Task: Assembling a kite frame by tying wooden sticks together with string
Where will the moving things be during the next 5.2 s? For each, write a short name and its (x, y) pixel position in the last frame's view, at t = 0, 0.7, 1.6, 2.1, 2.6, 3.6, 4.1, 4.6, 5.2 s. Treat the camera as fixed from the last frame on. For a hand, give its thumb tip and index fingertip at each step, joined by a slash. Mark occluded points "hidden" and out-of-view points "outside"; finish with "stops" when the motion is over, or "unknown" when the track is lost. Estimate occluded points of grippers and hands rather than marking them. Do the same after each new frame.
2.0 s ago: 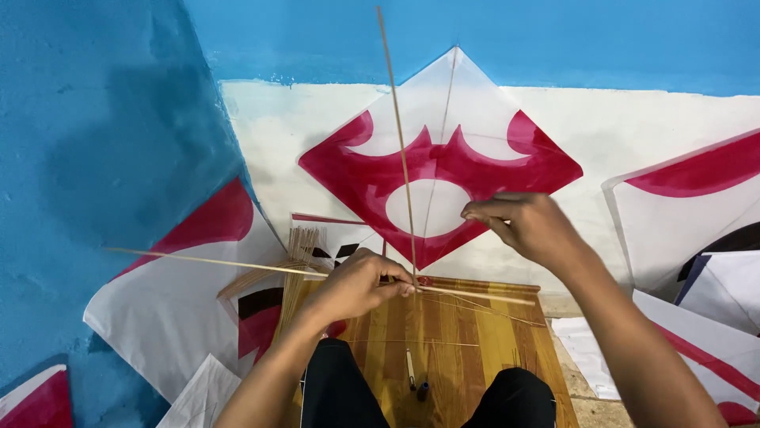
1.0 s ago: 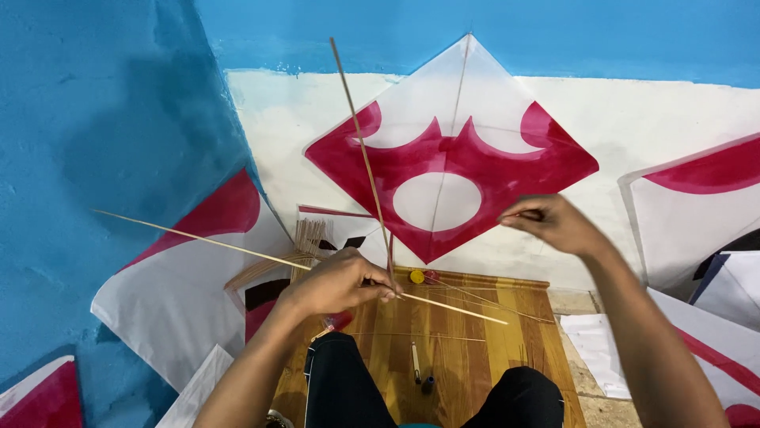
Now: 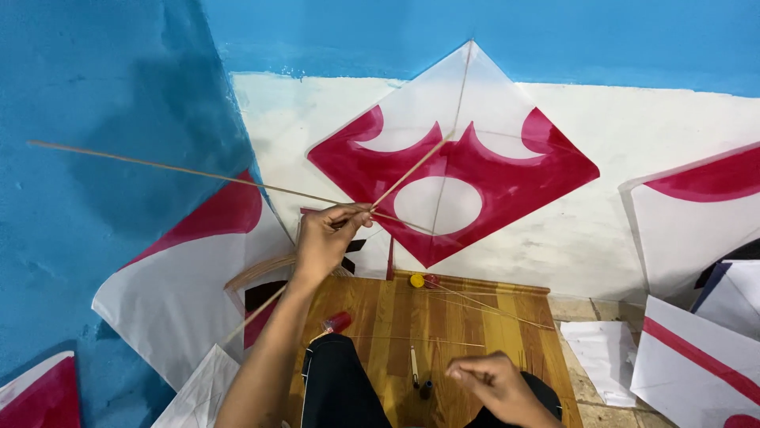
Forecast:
crossed bamboo stick kite frame: (370, 210) (391, 265) (425, 316) (409, 253) (403, 230) (425, 228) (452, 229) (455, 242) (434, 246)
thin white string: (410, 292) (471, 241) (469, 256) (440, 262) (430, 273) (430, 241) (460, 242) (469, 252) (439, 267)
left hand: (365, 217)/(369, 208) (380, 269)/(391, 262) (410, 312)/(419, 304) (400, 257)/(404, 252) (398, 237)/(403, 237) (421, 231)/(425, 231) (451, 236)/(450, 230) (453, 252)/(449, 241) (429, 257)/(424, 239)
right hand: (456, 377)/(446, 375) (568, 226)/(564, 218) (520, 200)/(516, 194) (475, 271)/(469, 268) (466, 319)/(456, 317) (438, 259)/(428, 252) (467, 255)/(457, 252) (488, 257)/(469, 257) (458, 286)/(445, 283)

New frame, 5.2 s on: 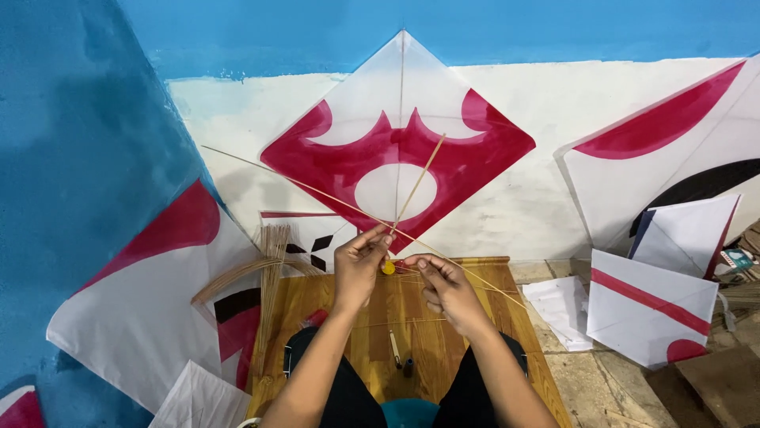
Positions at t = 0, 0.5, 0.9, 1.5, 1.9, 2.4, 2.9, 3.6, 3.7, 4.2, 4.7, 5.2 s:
crossed bamboo stick kite frame: (393, 228) (389, 239) (398, 266) (383, 237) (368, 213) (371, 246) (393, 281) (380, 262) (373, 246) (352, 225) (382, 265) (395, 270)
thin white string: (400, 247) (409, 247) (430, 225) (395, 247) (392, 257) (418, 244) (422, 228) (396, 264) (391, 266) (383, 265) (416, 226) (422, 241)
left hand: (390, 239)/(384, 224) (385, 252)/(383, 237) (386, 275)/(394, 261) (373, 247)/(373, 226) (358, 227)/(355, 206) (366, 254)/(365, 237) (383, 286)/(386, 272) (371, 269)/(370, 248) (366, 255)/(361, 234) (349, 232)/(345, 216) (371, 274)/(375, 258) (384, 276)/(388, 257)
right hand: (420, 263)/(407, 262) (445, 256)/(428, 253) (475, 190)/(467, 184) (402, 258)/(394, 261) (415, 299)/(407, 304) (487, 242)/(473, 237) (467, 178)/(453, 170) (413, 263)/(401, 259) (412, 282)/(403, 279) (425, 305)/(413, 305) (466, 190)/(449, 184) (453, 214)/(445, 213)

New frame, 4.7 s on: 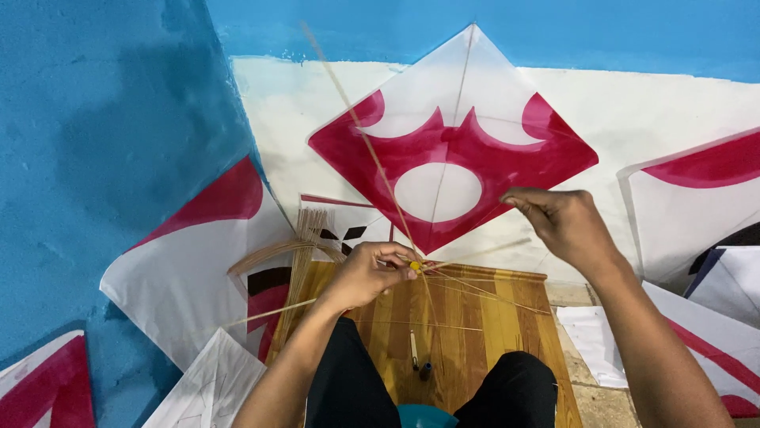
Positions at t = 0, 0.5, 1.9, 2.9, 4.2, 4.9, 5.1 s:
crossed bamboo stick kite frame: (422, 269) (435, 276) (440, 283) (419, 245) (432, 280) (401, 186) (401, 186)
thin white string: (462, 234) (462, 250) (489, 255) (426, 305) (449, 265) (432, 233) (428, 240)
left hand: (409, 276)/(414, 261) (424, 280)/(429, 262) (433, 290)/(435, 277) (410, 257)/(407, 239) (421, 287)/(425, 267) (404, 194)/(401, 181) (401, 196)/(403, 184)
right hand: (521, 205)/(504, 197) (499, 227)/(490, 224) (556, 234)/(547, 229) (437, 363)/(429, 368) (470, 248)/(460, 252) (469, 276)/(457, 268) (463, 293)/(453, 291)

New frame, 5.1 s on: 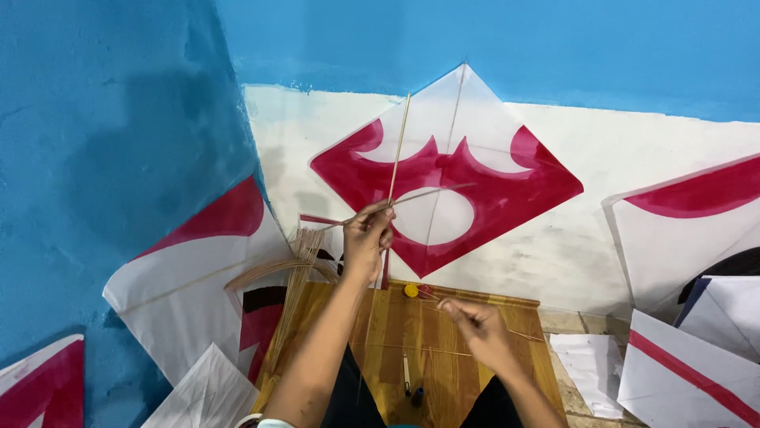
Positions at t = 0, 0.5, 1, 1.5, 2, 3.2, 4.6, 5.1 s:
crossed bamboo stick kite frame: (389, 204) (406, 232) (415, 251) (413, 253) (422, 256) (429, 253) (425, 228) (433, 234)
thin white string: (416, 256) (418, 260) (422, 266) (418, 269) (424, 269) hidden (435, 240) (449, 238)
left hand: (390, 213)/(392, 202) (404, 244)/(405, 240) (413, 257)/(415, 254) (411, 261)/(411, 254) (417, 268)/(417, 259) (424, 270)/(427, 261) (422, 237)/(428, 237) (435, 243)/(435, 238)
right hand: (448, 307)/(438, 305) (439, 305)/(437, 281) (438, 284)/(425, 274) (427, 283)/(418, 275) (431, 279)/(424, 275) (415, 315)/(403, 308) (449, 252)/(441, 251) (468, 243)/(460, 243)

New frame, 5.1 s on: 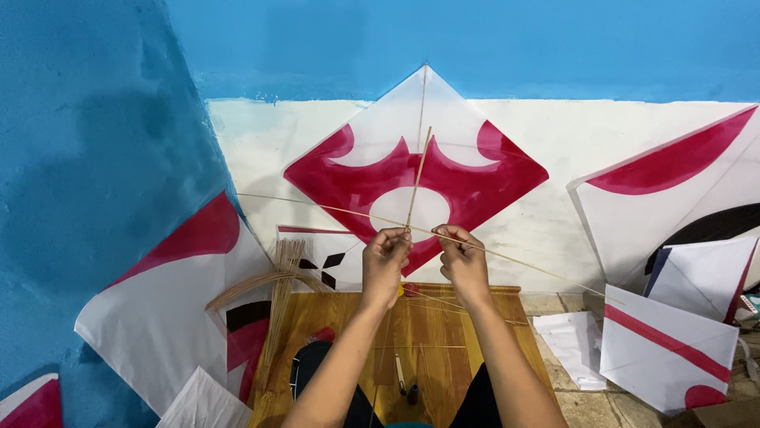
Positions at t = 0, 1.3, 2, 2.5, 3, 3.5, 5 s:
crossed bamboo stick kite frame: (407, 227) (421, 217) (418, 221) (422, 223) (417, 219) (415, 218) (415, 212)
thin white string: (423, 229) (432, 222) (430, 223) (431, 223) (427, 222) (425, 220) (424, 214)
left hand: (410, 236)/(410, 232) (413, 226)/(420, 224) (419, 228)/(419, 234) (421, 231)/(424, 240) (412, 228)/(421, 235) (410, 227)/(423, 235) (415, 221)/(423, 226)
right hand: (441, 233)/(433, 234) (446, 229)/(446, 228) (445, 227)/(442, 227) (445, 224)/(443, 227) (438, 223)/(436, 225) (433, 223)/(429, 226) (436, 215)/(426, 218)

